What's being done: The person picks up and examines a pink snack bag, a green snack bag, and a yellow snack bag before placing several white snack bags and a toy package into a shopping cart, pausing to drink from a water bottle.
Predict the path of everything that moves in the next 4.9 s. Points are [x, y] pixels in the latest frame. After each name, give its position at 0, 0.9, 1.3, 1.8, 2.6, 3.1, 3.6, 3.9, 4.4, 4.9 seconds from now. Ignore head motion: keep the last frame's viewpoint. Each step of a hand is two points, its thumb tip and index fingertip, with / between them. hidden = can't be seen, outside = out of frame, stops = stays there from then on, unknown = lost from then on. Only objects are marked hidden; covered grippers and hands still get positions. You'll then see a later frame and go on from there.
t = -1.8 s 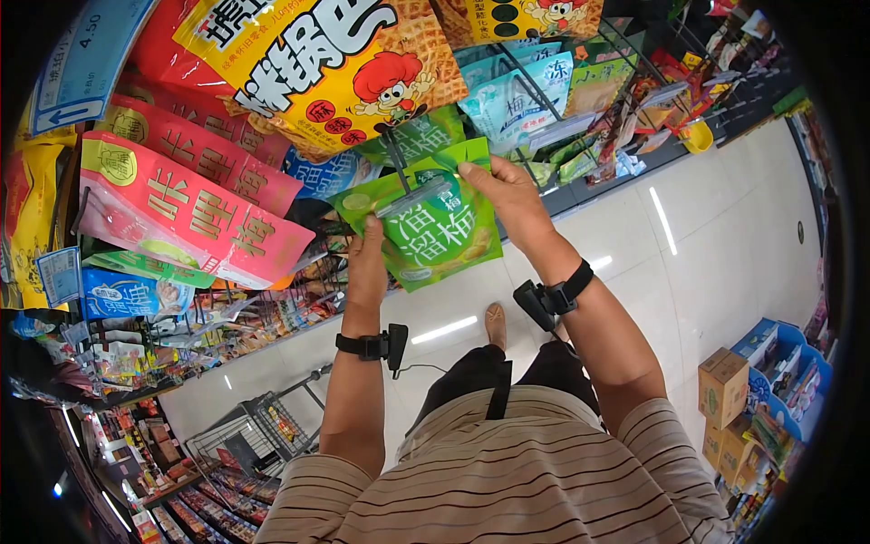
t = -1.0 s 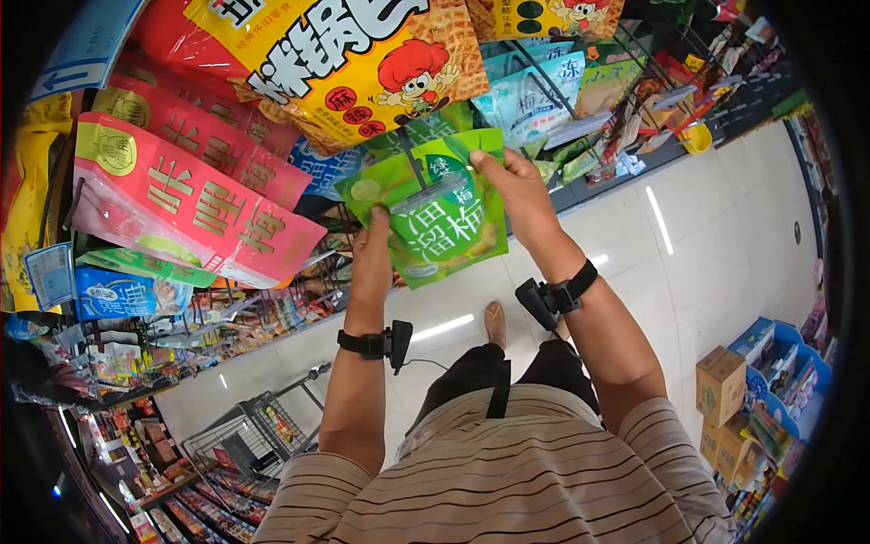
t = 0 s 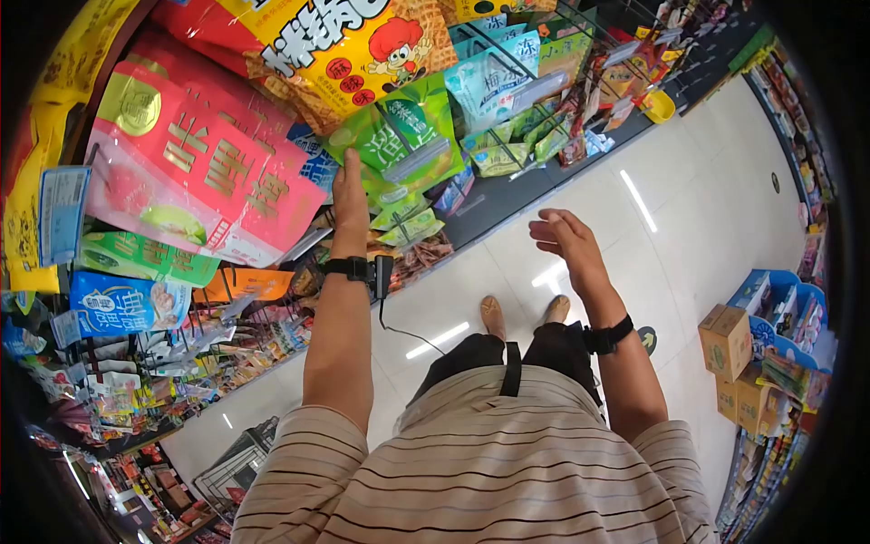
left hand: [346, 150]/[361, 157] [405, 415]/[408, 412] [394, 471]/[397, 461] [327, 500]/[332, 488] [284, 505]/[292, 496] [259, 508]/[265, 499] [240, 518]/[241, 510] [238, 513]/[240, 506] [245, 496]/[248, 491] [257, 478]/[262, 475]
right hand: [556, 215]/[541, 214] [593, 386]/[581, 380] [508, 486]/[498, 452] [371, 516]/[359, 482] [266, 502]/[263, 493] [238, 471]/[245, 470] [240, 455]/[247, 456] [239, 455]/[243, 455] [242, 472]/[248, 470] [231, 448]/[235, 446]

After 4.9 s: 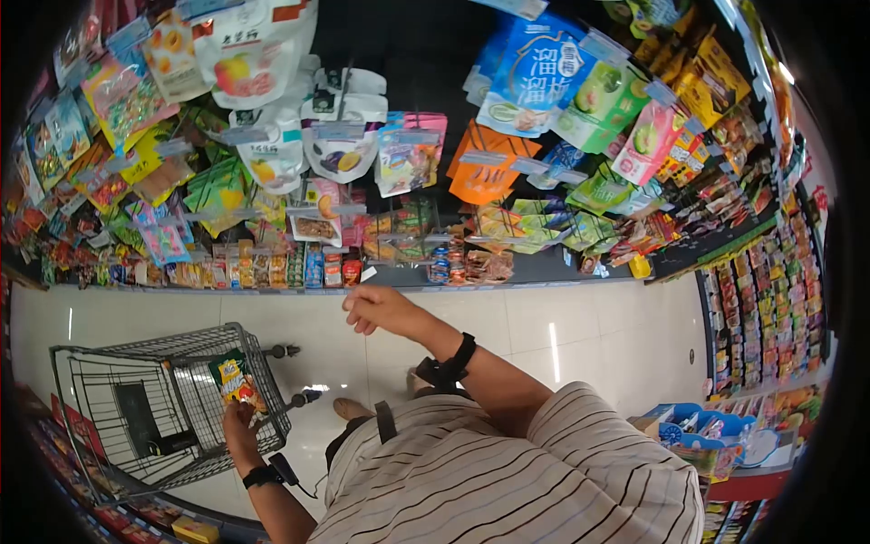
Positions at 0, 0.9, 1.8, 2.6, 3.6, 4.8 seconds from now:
yellow and dark green rice cracker bag: [238, 382] [238, 382] [238, 382] [238, 382] [238, 382] [237, 403]
left hand: [233, 404]/[240, 402] [257, 357]/[264, 356] [259, 342]/[270, 344] [277, 356]/[287, 358] [158, 378]/[164, 376] [221, 382]/[220, 382]
right hand: [352, 305]/[348, 310] [480, 65]/[459, 53] [484, 68]/[468, 63] [491, 73]/[477, 71] [320, 347]/[316, 348] [350, 365]/[348, 363]

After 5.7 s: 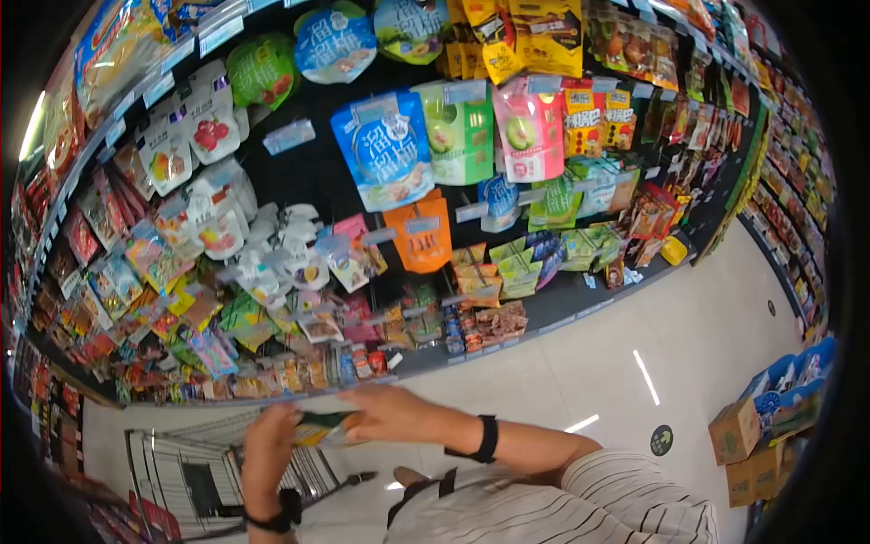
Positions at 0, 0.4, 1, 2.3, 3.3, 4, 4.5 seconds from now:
yellow and dark green rice cracker bag: [321, 428] [481, 398] [512, 356] [519, 352] [548, 325] [562, 329] [593, 296]
left hand: [294, 420]/[294, 414] [447, 368]/[435, 340] [479, 364]/[486, 361] [504, 368]/[499, 353] [538, 365]/[529, 344] [552, 367]/[541, 346] [585, 319]/[578, 309]
right hand: [352, 424]/[343, 393] [497, 370]/[487, 367] [554, 326]/[537, 321] [552, 343]/[542, 338] [584, 345]/[573, 331] [598, 348]/[586, 337] [623, 309]/[615, 305]

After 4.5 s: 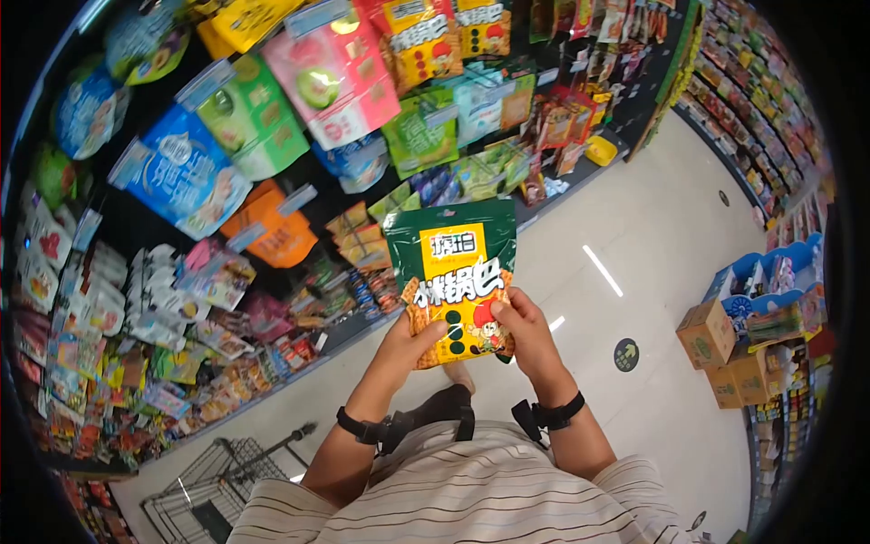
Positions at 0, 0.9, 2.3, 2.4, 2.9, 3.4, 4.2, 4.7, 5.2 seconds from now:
yellow and dark green rice cracker bag: [455, 283] [527, 215] [514, 131] [490, 111] [500, 112] [492, 104] [503, 88] [496, 83] [478, 66]
left hand: [443, 324]/[438, 302] [524, 206]/[519, 197] [591, 114]/[549, 96] [582, 105]/[554, 91] [525, 62]/[529, 61] [526, 50]/[521, 51] [583, 55]/[561, 28] outside outside
right hand: [496, 303]/[488, 292] [571, 197]/[564, 197] [593, 118]/[590, 85] [591, 117]/[585, 83] [590, 54]/[584, 39] [563, 46]/[552, 48] [568, 33]/[549, 39] [554, 15]/[541, 21] outside/[532, 4]

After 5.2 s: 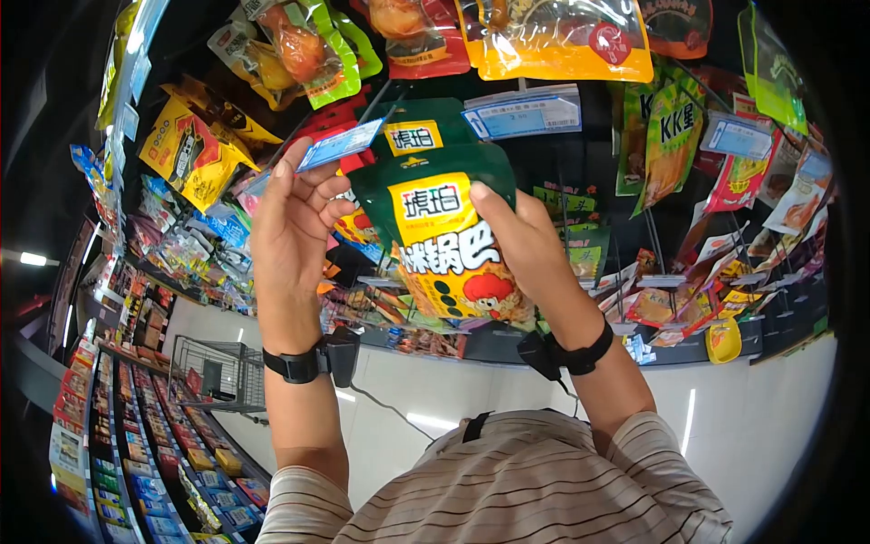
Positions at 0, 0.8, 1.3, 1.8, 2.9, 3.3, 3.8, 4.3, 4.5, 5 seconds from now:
yellow and dark green rice cracker bag: [446, 238] [423, 207] [438, 181] [449, 171] [447, 184] [447, 184] [447, 184] [447, 184] hidden hidden
left hand: [275, 167]/[313, 141] [281, 163]/[314, 141] [320, 181]/[385, 167] [350, 178]/[401, 165] [241, 401]/[257, 398] [230, 427]/[243, 426] [217, 386]/[224, 388] [236, 379]/[231, 379] [237, 375]/[230, 374] [246, 377]/[245, 378]
right hand: [480, 187]/[452, 197] [440, 145]/[421, 156] [442, 158]/[448, 154] [477, 154]/[488, 151] [287, 326]/[284, 312] [239, 346]/[239, 340] [219, 324]/[219, 322] [223, 310]/[224, 310] [227, 304]/[228, 304] [216, 297]/[219, 296]

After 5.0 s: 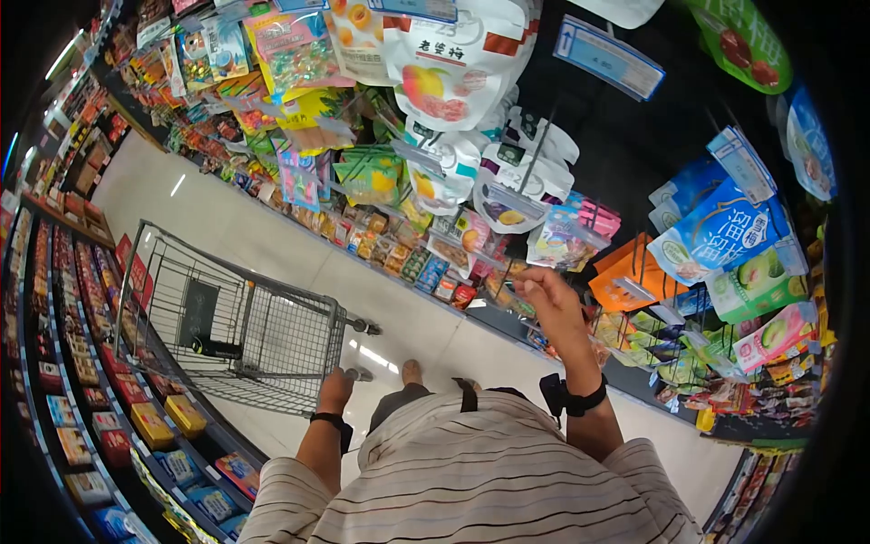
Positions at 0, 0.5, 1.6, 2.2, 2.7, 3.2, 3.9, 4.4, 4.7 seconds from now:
metal shopping cart: [234, 326] [232, 319] [250, 312] [268, 313] [271, 315] [274, 316] [280, 321] [290, 323] [290, 323]
white and purple prune bags: [514, 197] [514, 197] [514, 197] [514, 197] [510, 193] [512, 195] [492, 238] [471, 288] [435, 331]
left hand: [351, 377]/[340, 374] [330, 356]/[326, 357] [372, 305]/[370, 304] [391, 305]/[388, 303] [392, 314]/[391, 315] [385, 319]/[384, 320] [394, 318]/[394, 321] [398, 280]/[402, 273] [412, 309]/[414, 275]
right hand: [529, 284]/[521, 278] [500, 289]/[494, 283] [497, 304]/[495, 299] [563, 184]/[575, 163] [540, 169]/[555, 144] [542, 173]/[542, 161] [530, 209]/[529, 208] [503, 270]/[497, 264] [451, 307]/[452, 303]

